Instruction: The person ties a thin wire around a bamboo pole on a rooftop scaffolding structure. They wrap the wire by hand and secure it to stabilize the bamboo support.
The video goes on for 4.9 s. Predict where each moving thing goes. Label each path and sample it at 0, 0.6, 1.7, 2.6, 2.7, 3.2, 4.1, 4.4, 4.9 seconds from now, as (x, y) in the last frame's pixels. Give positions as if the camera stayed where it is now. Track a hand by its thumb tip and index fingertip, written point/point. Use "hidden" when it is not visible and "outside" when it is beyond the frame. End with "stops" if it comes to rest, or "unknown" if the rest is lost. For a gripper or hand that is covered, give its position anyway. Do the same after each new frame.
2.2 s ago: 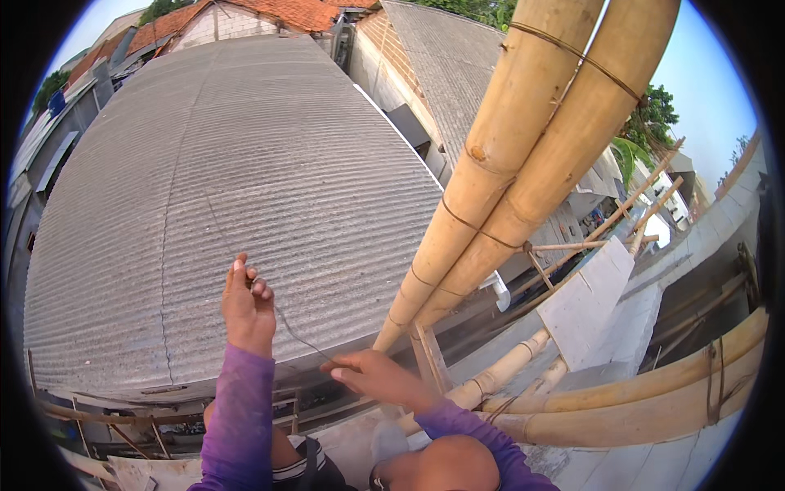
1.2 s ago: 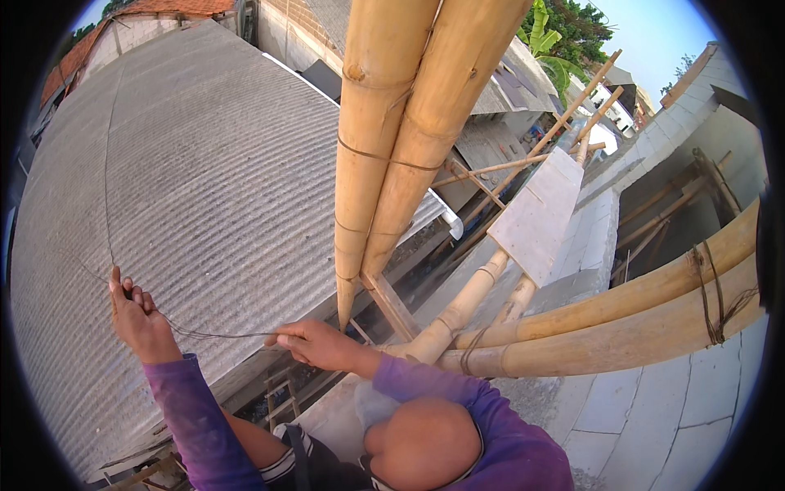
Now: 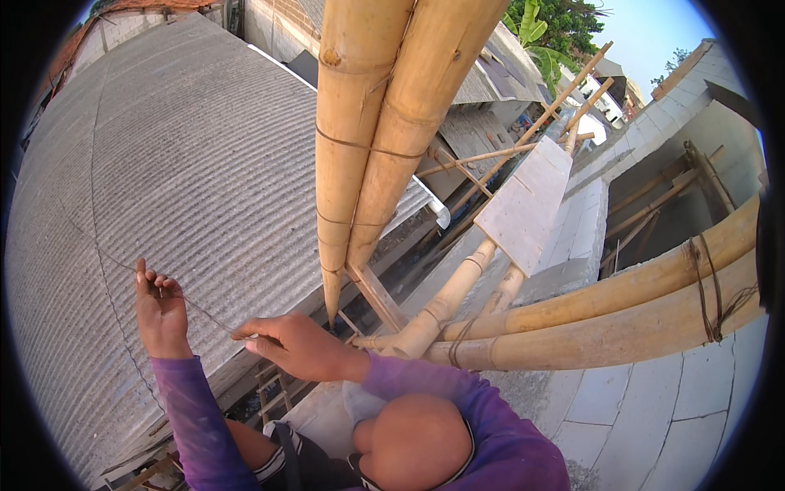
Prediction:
long thin metal wire: (159, 282) (165, 303) (167, 294) (134, 234) (134, 232) (128, 262) (190, 249) (170, 227) (172, 243)
left hand: (137, 275)/(142, 261) (130, 269)/(134, 258) (123, 269)/(128, 269) (124, 246)/(132, 236) (125, 244)/(133, 234) (97, 269)/(100, 262) (173, 250)/(175, 238) (157, 236)/(163, 224) (145, 242)/(149, 232)
right hand: (247, 340)/(234, 326) (262, 374)/(256, 384) (287, 309)/(279, 292) (319, 289)/(309, 286) (318, 301)/(308, 298) (328, 287)/(316, 273) (317, 276)/(309, 257) (308, 291)/(304, 288) (319, 275)/(309, 285)

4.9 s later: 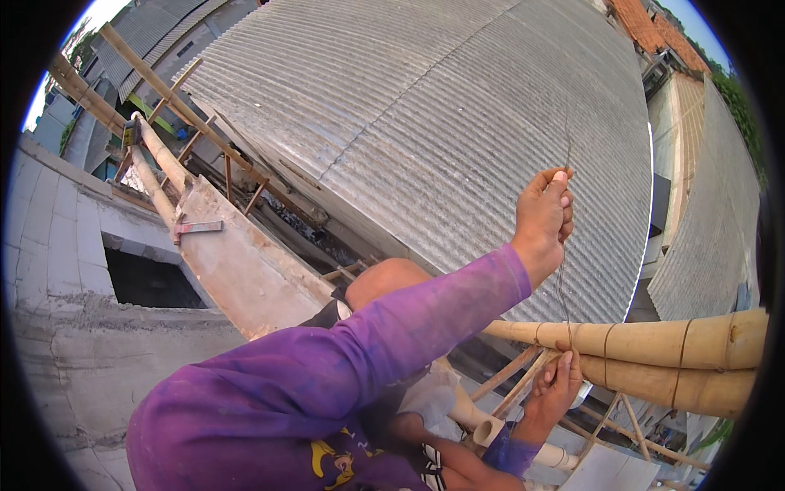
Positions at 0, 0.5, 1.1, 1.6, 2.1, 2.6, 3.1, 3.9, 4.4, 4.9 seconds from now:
long thin metal wire: (565, 203) (553, 204) (554, 189) (527, 173) (541, 147) (525, 172) (525, 166) (509, 171) (513, 166) (520, 158)
left hand: (561, 172)/(569, 174) (553, 175)/(561, 179) (554, 181)/(555, 178) (524, 149)/(530, 148) (542, 149)/(544, 152) (522, 147)/(526, 148) (525, 151)/(528, 151) (510, 140)/(508, 145) (508, 134)/(508, 140) (528, 152)/(526, 158)
right hand: (568, 354)/(556, 346) (547, 351)/(546, 341) (488, 359)/(485, 346) (546, 357)/(545, 348) (518, 349)/(516, 342) (550, 349)/(538, 351) (470, 363)/(457, 360) (537, 349)/(533, 340) (509, 379)/(494, 374) (500, 353)/(500, 340)

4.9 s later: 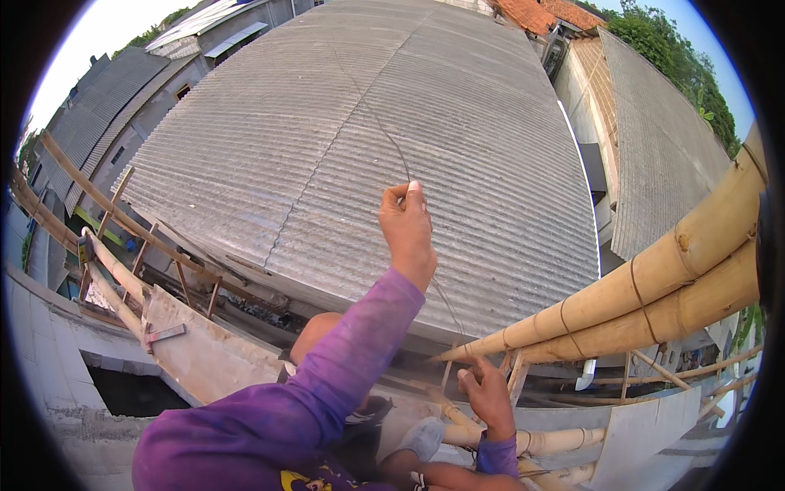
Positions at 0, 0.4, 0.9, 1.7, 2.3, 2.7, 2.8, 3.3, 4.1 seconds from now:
long thin metal wire: (411, 190) (463, 243) (457, 229) (465, 218) (451, 215) (436, 223) (438, 217) (442, 222) (440, 206)
left hand: (414, 183)/(415, 189) (458, 230)/(463, 224) (452, 217)/(460, 213) (461, 218)/(471, 216) (445, 207)/(453, 206) (431, 202)/(437, 198) (435, 201)/(441, 197) (432, 195)/(440, 192) (435, 187)/(442, 183)
right hand: (464, 369)/(460, 358) (499, 349)/(497, 338) (491, 358)/(478, 351) (489, 346)/(488, 345) (499, 354)/(482, 355) (504, 352)/(503, 346) (483, 356)/(483, 349) (519, 355)/(505, 358) (443, 394)/(436, 391)

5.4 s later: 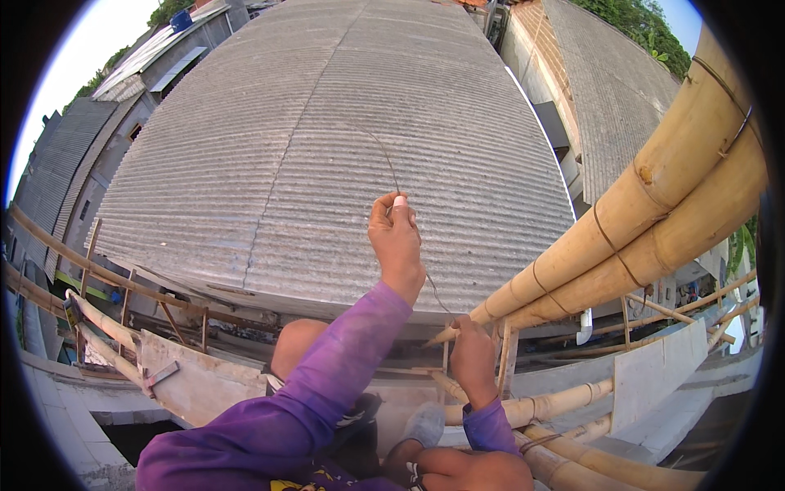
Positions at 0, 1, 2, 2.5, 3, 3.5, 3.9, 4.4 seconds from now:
long thin metal wire: (404, 209) (394, 218) (443, 219) (391, 218) (372, 222) (368, 221) (378, 224) (365, 223)
left hand: (399, 196)/(403, 195) (383, 190)/(388, 187) (429, 212)/(438, 212) (360, 187)/(374, 184) (337, 179)/(350, 181) (331, 173)/(349, 164) (348, 181)/(359, 170) (329, 173)/(340, 163)
right hand: (460, 331)/(457, 325) (478, 327)/(479, 318) (464, 337)/(466, 322) (463, 349)/(464, 334) (451, 371)/(439, 370) (458, 382)/(450, 375) (460, 359)/(457, 351) (433, 397)/(426, 394)

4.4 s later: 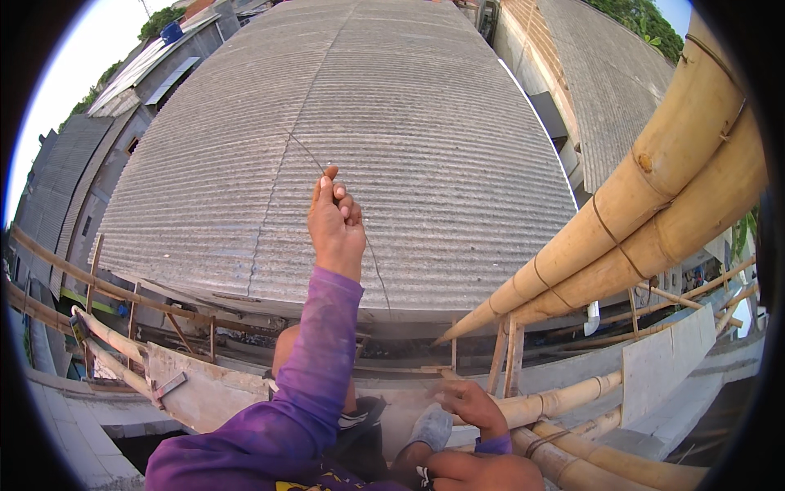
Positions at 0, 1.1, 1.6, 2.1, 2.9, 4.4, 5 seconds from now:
long thin metal wire: (361, 227) (350, 231) (324, 254) (335, 257) (322, 268) (327, 265) (322, 275)
left hand: (321, 179)/(332, 168) (312, 187)/(320, 188) (277, 180)/(284, 181) (271, 181)/(278, 180) (276, 185)/(279, 185) (267, 177)/(275, 181) (280, 189)/(285, 193)
right hand: (439, 398)/(431, 395) (495, 367)/(488, 364) (424, 395)/(415, 397) (445, 367)/(440, 355) (417, 402)/(406, 399) (434, 379)/(431, 373) (427, 415)/(417, 407)

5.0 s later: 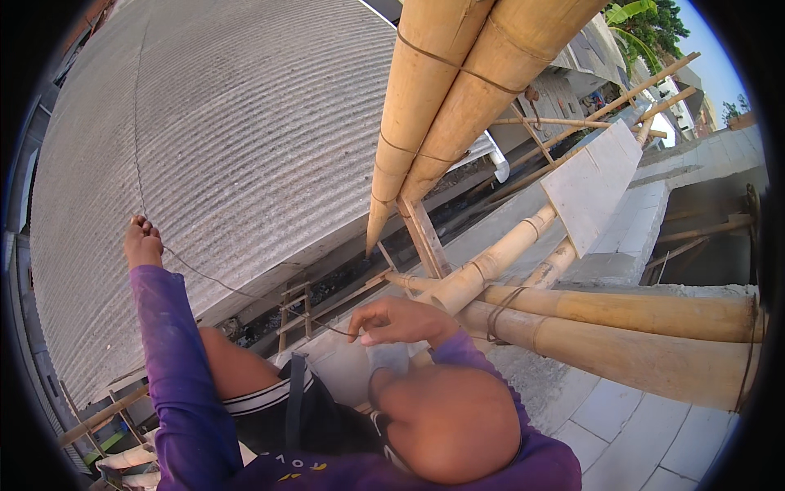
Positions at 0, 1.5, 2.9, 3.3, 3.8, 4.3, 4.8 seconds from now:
long thin metal wire: (196, 271) (220, 222) (213, 252) (206, 272) (244, 244) (258, 230) (227, 232)
left hand: (133, 217)/(138, 218) (150, 180)/(155, 180) (130, 215)/(134, 210) (118, 216)/(121, 218) (167, 196)/(169, 199) (303, 246)/(296, 240) (298, 259)/(291, 257)
right hand: (361, 347)/(349, 342) (391, 275)/(381, 272) (377, 285)/(372, 283) (359, 337)/(349, 339) (370, 309)/(357, 302) (375, 271)/(364, 261) (438, 173)/(435, 174)

